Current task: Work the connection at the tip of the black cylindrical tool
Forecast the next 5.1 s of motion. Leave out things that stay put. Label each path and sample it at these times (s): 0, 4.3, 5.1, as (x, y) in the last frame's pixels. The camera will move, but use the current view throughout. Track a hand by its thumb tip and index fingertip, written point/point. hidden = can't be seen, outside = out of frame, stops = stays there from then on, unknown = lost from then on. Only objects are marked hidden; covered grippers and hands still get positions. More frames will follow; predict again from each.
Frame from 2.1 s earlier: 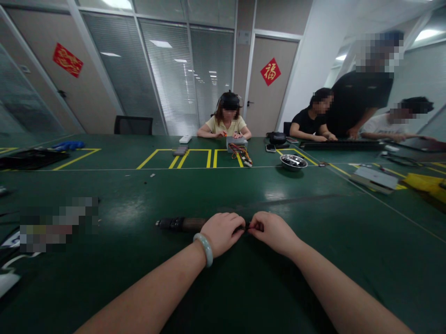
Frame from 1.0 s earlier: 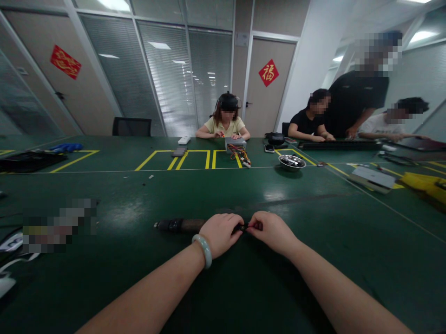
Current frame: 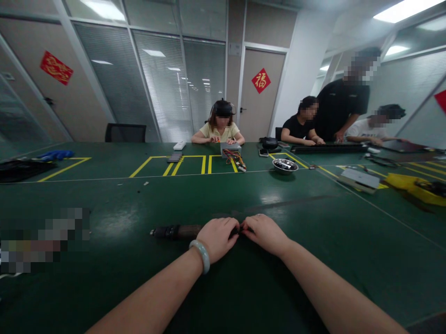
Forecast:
black corded electric screwdriver: (196, 232) (334, 222) (334, 222)
left hand: (238, 236)/(238, 231) (238, 248)/(242, 226) (239, 246)/(241, 224)
right hand: (245, 233)/(245, 231) (215, 249)/(208, 229) (283, 203)/(290, 193)

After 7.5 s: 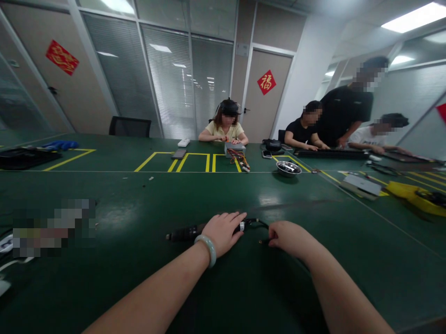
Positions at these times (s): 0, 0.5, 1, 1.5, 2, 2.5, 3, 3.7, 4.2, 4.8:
black corded electric screwdriver: (208, 230) (206, 231) (199, 229) stops
left hand: (244, 232)/(247, 213) (243, 234)/(247, 218) (232, 235)/(239, 221) (242, 233)/(244, 226) stops
right hand: (272, 245)/(272, 241) (277, 211)/(277, 213) (260, 222)/(258, 222) (260, 231)/(256, 231) (258, 230)/(257, 230) (258, 231)/(257, 230) (257, 224)/(256, 224) (254, 227)/(253, 227) (252, 230)/(251, 230) (252, 230)/(251, 230)

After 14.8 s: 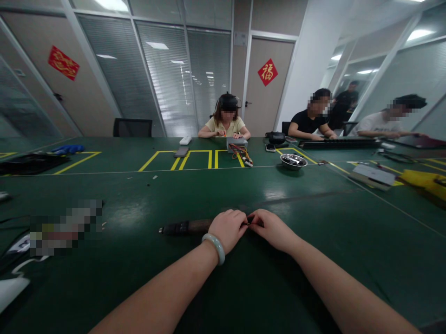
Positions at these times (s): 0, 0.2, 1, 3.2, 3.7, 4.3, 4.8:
black corded electric screwdriver: (205, 225) (205, 226) (204, 225) (330, 206) stops
left hand: (247, 227)/(245, 224) (246, 227)/(245, 225) (245, 226)/(246, 224) (259, 239)/(261, 227) unknown
right hand: (253, 226)/(256, 229) (253, 226)/(257, 228) (253, 223)/(256, 227) (209, 250)/(205, 226) (211, 270)/(204, 230) (243, 241)/(235, 211) (360, 214)/(381, 208)

